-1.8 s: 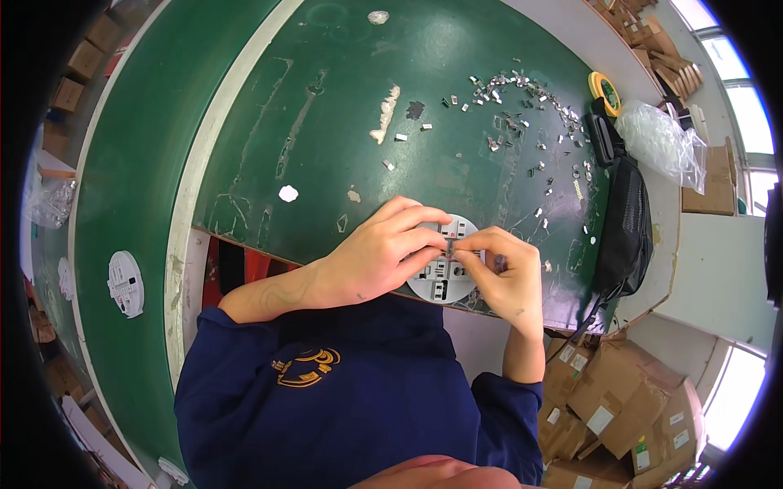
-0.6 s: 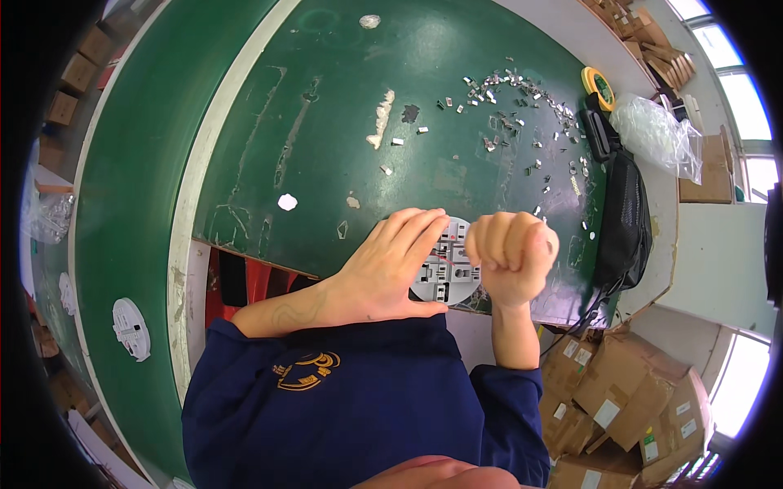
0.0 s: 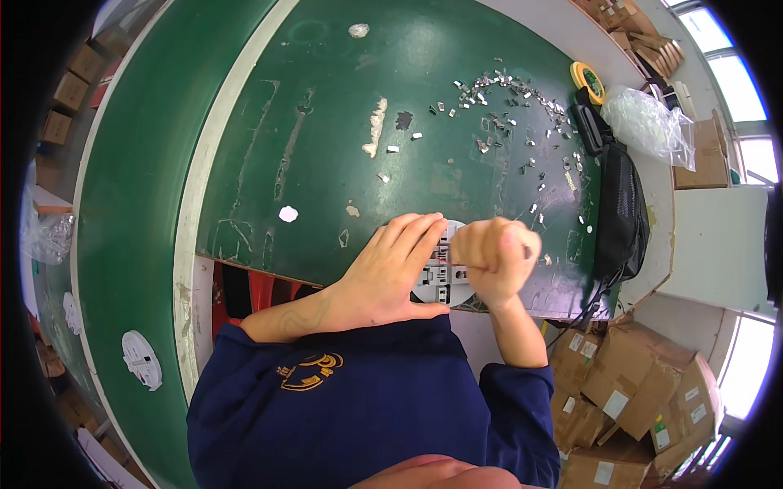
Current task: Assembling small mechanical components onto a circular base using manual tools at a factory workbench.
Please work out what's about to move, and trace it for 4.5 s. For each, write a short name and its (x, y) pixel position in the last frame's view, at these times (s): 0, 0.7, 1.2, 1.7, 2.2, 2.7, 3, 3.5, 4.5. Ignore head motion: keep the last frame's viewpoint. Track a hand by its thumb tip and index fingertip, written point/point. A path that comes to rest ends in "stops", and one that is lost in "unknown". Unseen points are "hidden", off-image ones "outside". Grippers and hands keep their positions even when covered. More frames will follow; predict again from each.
small hand tool with dark purple handle: (526, 252) (476, 200) (495, 277) (486, 283) (485, 279) (484, 272) (476, 267) (465, 261) (532, 268)
small metal clip: hidden (439, 202) (446, 258) (445, 259) (443, 258) (442, 254) (434, 251) (431, 247) hidden
left hand: (441, 307)/(445, 220) (428, 294)/(431, 217) (428, 261)/(435, 251) (428, 262)/(433, 254) (428, 262)/(434, 253) (424, 260)/(432, 251) (420, 259)/(421, 250) (420, 256)/(418, 247) (431, 296)/(438, 218)
right hand: (509, 221)/(498, 266) (446, 204)/(446, 195) (458, 267)/(460, 257) (449, 265)/(456, 260) (447, 265)/(454, 260) (450, 261)/(452, 255) (446, 258)/(446, 252) (441, 254)/(441, 247) (521, 238)/(500, 282)

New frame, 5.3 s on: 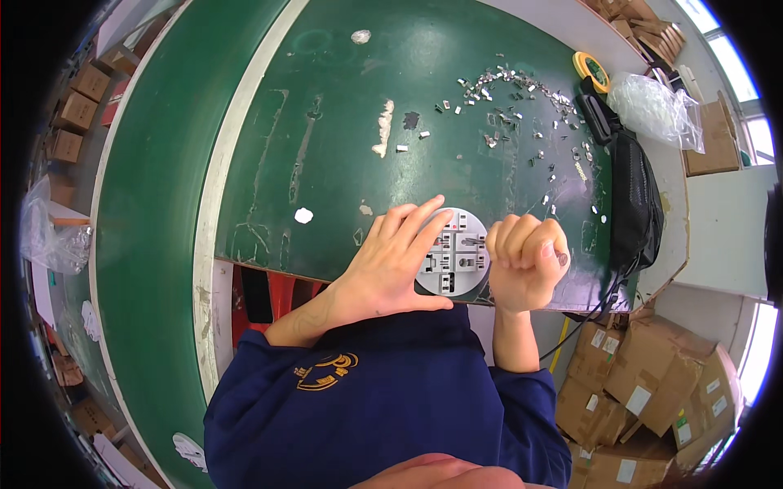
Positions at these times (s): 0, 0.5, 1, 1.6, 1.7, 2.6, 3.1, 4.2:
round grey plastic base: (450, 252) (283, 136) (184, 115) stops
round grey plastic base: hidden hidden outside outside outside (478, 200) (473, 249) (465, 265)
small hand tool with dark purple handle: (560, 259) (586, 244) (583, 253) (569, 233) (572, 233) (500, 150) (517, 159) (522, 249)
small metal clip: hidden hidden hidden hidden hidden hidden (493, 154) (467, 251)
left hand: (442, 297)/(450, 210) (307, 175)/(243, 118) (287, 49)/(265, 32) outside outside (394, 242)/(413, 241) (406, 276)/(418, 273) (446, 268)/(454, 254)
right hand: (541, 240)/(527, 263) (585, 232)/(561, 250) (576, 240)/(555, 261) (565, 222)/(550, 248) (566, 220)/(550, 245) (489, 146)/(488, 136) (503, 163)/(500, 153) (479, 254)/(479, 245)

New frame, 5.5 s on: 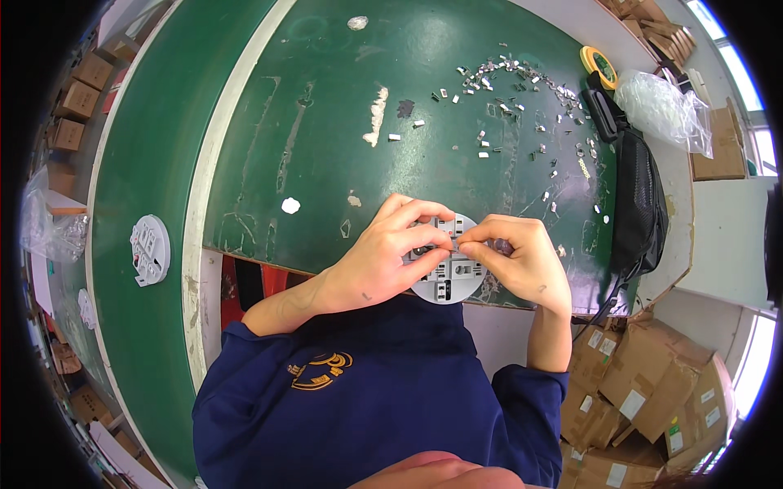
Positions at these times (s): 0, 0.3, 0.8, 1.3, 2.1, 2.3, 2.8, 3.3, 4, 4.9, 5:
small hand tool with dark purple handle: (502, 247) (499, 252) (471, 275) (453, 281) (475, 271) (475, 272) (460, 276) (464, 278) (522, 233) (422, 142) (420, 142)
left hand: (441, 257)/(446, 249) (439, 258)/(443, 247) (430, 254)/(436, 243) (426, 253)/(433, 244) (426, 251)/(431, 243) (426, 252)/(431, 244) (428, 253)/(432, 244) (428, 254)/(434, 242) (443, 306)/(444, 214) unknown
right hand: (466, 248)/(464, 242) (464, 250)/(466, 243) (454, 254)/(455, 247) (457, 269)/(452, 255) (451, 257)/(449, 241) (452, 256)/(450, 244) (457, 266)/(448, 251) (454, 256)/(450, 247) (513, 206)/(492, 252) (407, 143)/(409, 134) (404, 144)/(403, 130)

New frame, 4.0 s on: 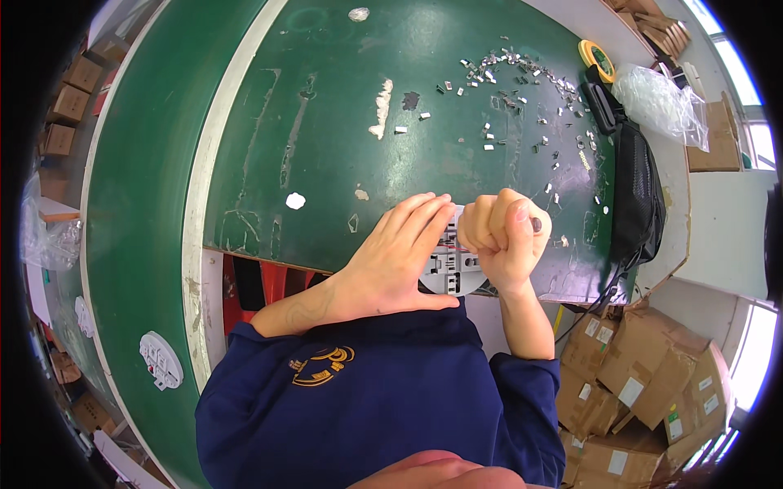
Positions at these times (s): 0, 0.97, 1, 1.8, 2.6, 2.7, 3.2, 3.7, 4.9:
small hand tool with dark purple handle: (535, 225) (429, 134) (426, 134) (502, 208) (505, 282) (503, 282) (490, 269) (467, 268) (530, 275)
small metal clip: (401, 130) (404, 128) (402, 130) hidden (468, 255) (466, 254) (453, 246) (444, 243) hidden
right hand: (528, 199)/(504, 244) (413, 135)/(415, 126) (409, 136)/(408, 122) (469, 196)/(463, 183) (471, 260)/(477, 253) (471, 259)/(477, 252) (462, 250)/(466, 244) (458, 254)/(458, 248) (504, 254)/(497, 280)

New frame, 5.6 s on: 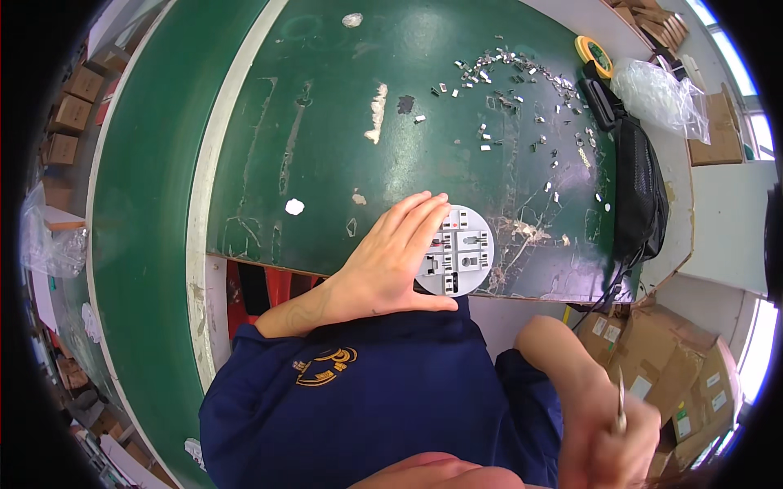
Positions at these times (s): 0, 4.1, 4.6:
round grey plastic base: (453, 251) (152, 398) (152, 398)
right hand: outside/(570, 481) (602, 429)/(620, 451) (533, 204)/(529, 196)

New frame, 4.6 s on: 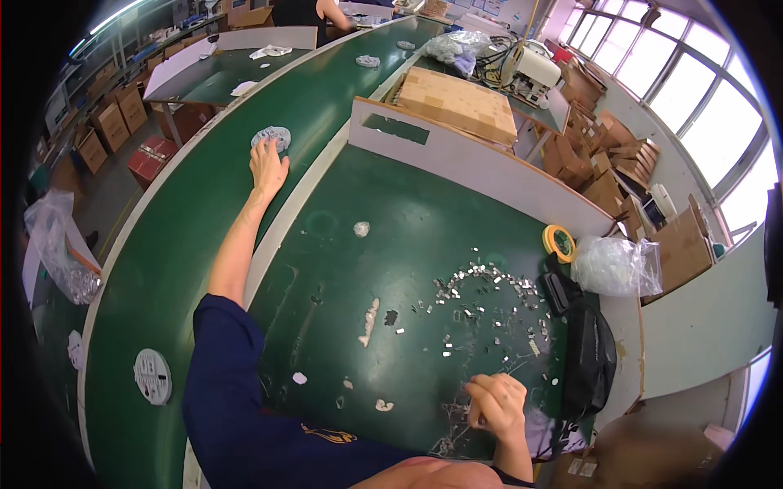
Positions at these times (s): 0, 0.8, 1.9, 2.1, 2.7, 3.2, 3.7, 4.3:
round grey plastic base: (270, 141) (374, 260) (409, 420) (407, 422) stops
small hand tool with dark purple handle: hidden hidden (481, 383) (472, 396) (460, 400) (459, 399) (454, 401) (437, 420)
small metal clip: hidden hidden (437, 388) (423, 407) (421, 405) (419, 404) (418, 404) (409, 403)
left hand: (284, 156)/(275, 140) (355, 284)/(353, 276) (401, 429)/(423, 384) (401, 414)/(410, 391) (406, 409)/(410, 404) (407, 411)/(409, 406) (407, 410)/(409, 405) (399, 409)/(402, 403)
right hand: (476, 392)/(471, 389) (432, 306)/(428, 297) (440, 393)/(436, 383) (432, 404)/(433, 398) (429, 404)/(427, 401) (427, 404)/(425, 402) (424, 405)/(424, 403) (416, 406)/(417, 401)

